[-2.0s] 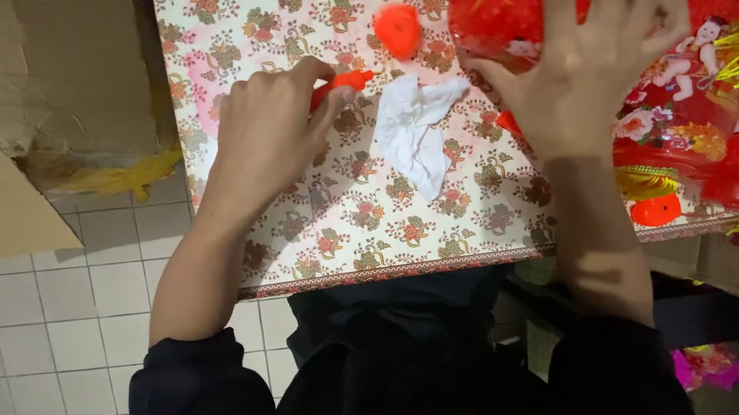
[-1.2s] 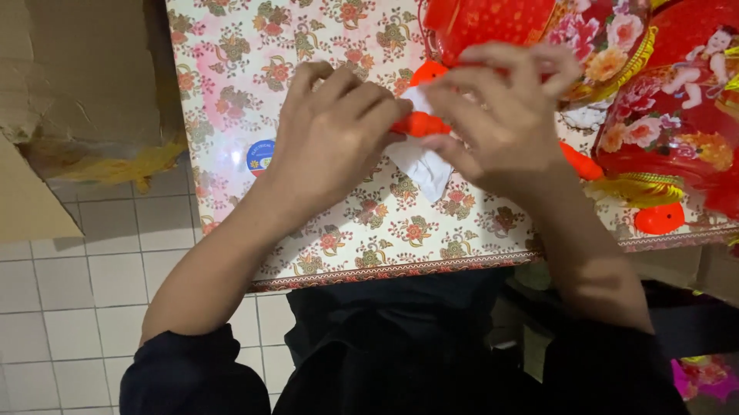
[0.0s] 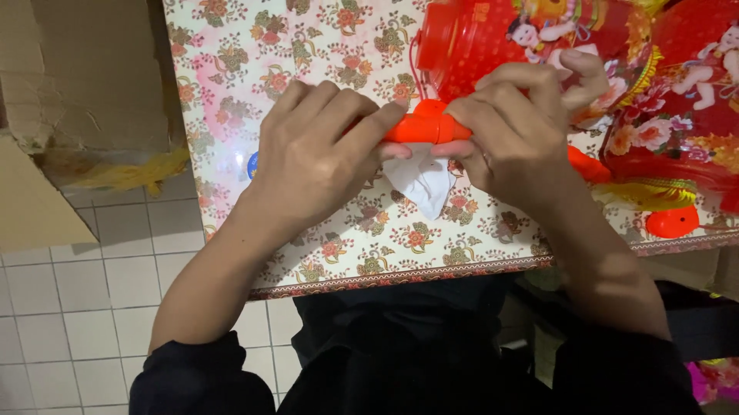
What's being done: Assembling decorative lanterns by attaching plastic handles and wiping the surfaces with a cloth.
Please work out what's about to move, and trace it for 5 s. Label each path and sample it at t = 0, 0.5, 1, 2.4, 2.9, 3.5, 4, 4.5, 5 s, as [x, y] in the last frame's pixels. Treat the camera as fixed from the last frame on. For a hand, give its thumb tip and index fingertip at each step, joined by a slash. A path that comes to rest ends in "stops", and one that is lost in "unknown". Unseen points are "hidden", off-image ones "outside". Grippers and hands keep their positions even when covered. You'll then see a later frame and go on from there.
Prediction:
orange plastic lantern handle: [404, 129] [403, 135] [399, 142] [388, 116] [387, 136] [362, 94] [368, 137] [362, 99] [328, 123]
orange handle cap: [451, 128] [451, 134] [447, 137] [428, 104] [425, 138] [421, 177] stops
blue and white battery: hidden hidden hidden [401, 108] [416, 131] [473, 122] [420, 152] stops
left hand: [415, 145]/[394, 109] [425, 149]/[388, 116] [425, 177]/[401, 127] [391, 121]/[406, 127] [409, 142]/[415, 141] [380, 93]/[390, 101] [376, 147]/[360, 148] [377, 105]/[364, 89] [405, 109]/[415, 122]
right hand: [440, 159]/[455, 111] [430, 155]/[452, 111] [430, 147]/[449, 112] [427, 108]/[432, 97] [409, 142]/[415, 119] [497, 111]/[504, 105] [430, 152]/[433, 151] [424, 134]/[422, 121] [415, 147]/[410, 121]

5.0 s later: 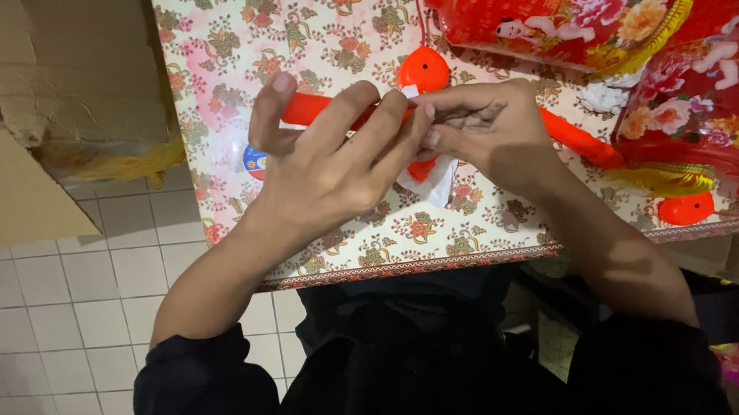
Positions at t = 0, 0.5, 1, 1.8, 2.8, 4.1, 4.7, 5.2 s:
orange plastic lantern handle: [323, 112] [362, 76] [345, 79] [386, 93] [407, 116] [405, 143] [387, 134] [398, 121]
orange handle cap: [421, 168] [421, 168] [421, 168] [444, 114] [439, 115] [435, 140] [435, 133] [452, 119]
blue and white battery: hidden [454, 99] [406, 139] [412, 142] stops
left hand: [406, 96]/[416, 109] [377, 65]/[361, 54] [370, 81]/[355, 57] [388, 110]/[400, 66] [404, 127]/[407, 101] [411, 142]/[419, 134] [416, 153]/[399, 110] [413, 120]/[391, 105]
right hand: [417, 135]/[411, 108] [479, 93]/[470, 86] [426, 138]/[415, 124] [454, 125]/[450, 99] [436, 119]/[442, 109] [430, 146]/[436, 121] [426, 148]/[433, 122] [440, 131]/[451, 104]

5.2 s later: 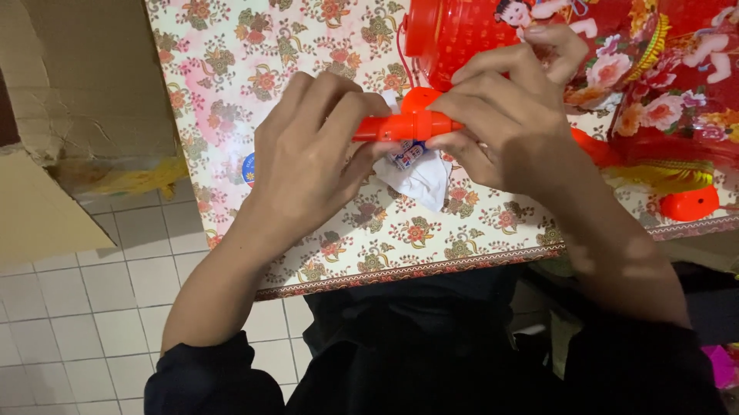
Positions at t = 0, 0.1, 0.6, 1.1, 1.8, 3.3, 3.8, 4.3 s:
red printed lantern with yellow tassel: [533, 40] [533, 40] [533, 40] [533, 40] [533, 40] hidden [536, 26] [363, 74]
orange plastic lantern handle: [383, 128] [382, 128] [386, 121] [391, 114] [390, 128] [313, 60] [331, 91] [243, 49]
orange handle cap: [433, 124] [431, 124] [437, 118] [443, 114] [447, 126] [330, 12] [328, 40] [198, 14]
left hand: [398, 126]/[374, 113] [386, 130]/[374, 112] [397, 131]/[375, 116] [382, 116]/[374, 105] [378, 121]/[380, 116] [337, 67]/[340, 58] [390, 120]/[370, 75] [328, 98]/[267, 12]
right hand: [424, 136]/[436, 108] [422, 134]/[436, 108] [438, 135]/[439, 98] [436, 124]/[444, 90] [448, 130]/[451, 114] unknown

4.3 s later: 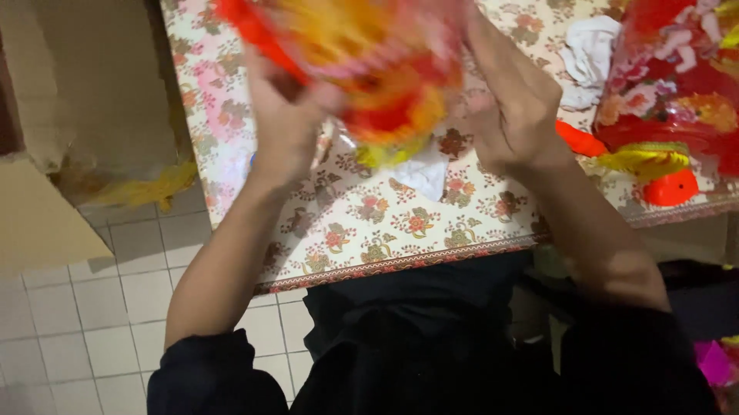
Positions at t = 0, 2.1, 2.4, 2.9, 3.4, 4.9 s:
red printed lantern with yellow tassel: [375, 58] [424, 32] [459, 59] [422, 24] [455, 57] [487, 69]
orange plastic lantern handle: [266, 40] [331, 66] [357, 86] [326, 64] [345, 75] [364, 120]
orange handle cap: [229, 7] [312, 24] [334, 37] [296, 10] [321, 25] [355, 109]
white wiping cloth: [591, 48] [454, 126] [567, 16] [424, 133] [536, 33] [602, 62]
left hand: [341, 85]/[288, 9] [385, 96]/[372, 62] [420, 140]/[396, 51] [384, 97]/[352, 34] [418, 128]/[381, 59] [438, 189]/[386, 23]
right hand: [482, 89]/[474, 21] [445, 173]/[434, 145] [523, 109]/outside [458, 198]/[413, 177] [467, 131]/[528, 20] [297, 170]/[316, 146]

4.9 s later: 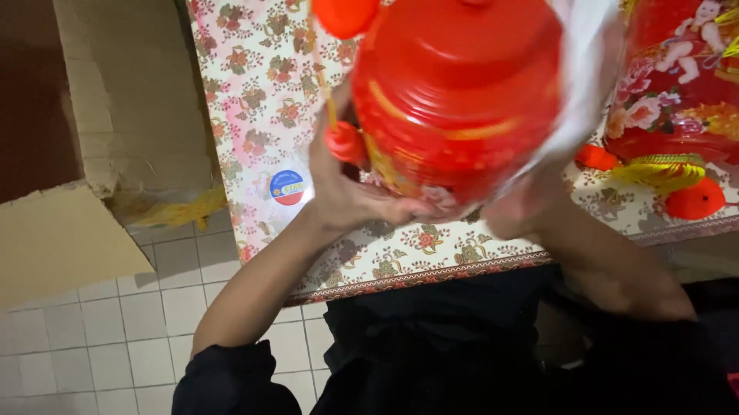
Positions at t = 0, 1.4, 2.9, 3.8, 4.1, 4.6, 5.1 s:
red printed lantern with yellow tassel: [456, 98] [407, 79] [407, 105] [440, 97] [418, 78] [416, 94] [487, 104]
orange plastic lantern handle: [349, 148] [328, 83] [326, 101] [356, 98] [340, 77] [338, 80] [382, 117]
orange handle cap: [341, 138] [323, 62] [315, 75] [346, 62] [336, 57] [333, 59] [381, 81]
white wiping cloth: [583, 81] [395, 170] [491, 92] [531, 62] [424, 168] [443, 154] [598, 53]
left hand: [422, 207]/[363, 64] [337, 106]/[394, 79] [362, 124]/[354, 70] [390, 140]/[392, 66] [341, 94]/[399, 75] [351, 113]/[400, 102] [409, 155]/[411, 62]
right hand: [304, 192]/[314, 171] [403, 212]/[394, 208] [487, 153]/[499, 61] [535, 82]/[544, 40] [426, 190]/[393, 156] [457, 177]/[417, 156] [605, 67]/[540, 20]

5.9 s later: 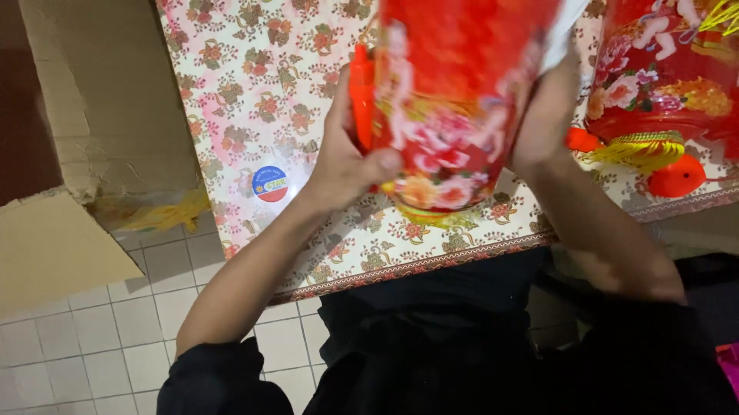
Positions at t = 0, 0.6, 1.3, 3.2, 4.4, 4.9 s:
red printed lantern with yellow tassel: [456, 98] [282, 51] [548, 81] outside hidden outside
orange plastic lantern handle: [361, 104] [194, 54] [410, 102] hidden hidden hidden
orange handle cap: [360, 60] [164, 22] [396, 12] hidden hidden hidden
white wiping cloth: [561, 32] [445, 28] hidden [693, 13] stops
left hand: [399, 154]/[383, 41] [226, 57]/[178, 14] [436, 111]/outside outside unknown
right hand: [559, 36]/[499, 50] [446, 41]/outside [587, 190]/outside outside unknown

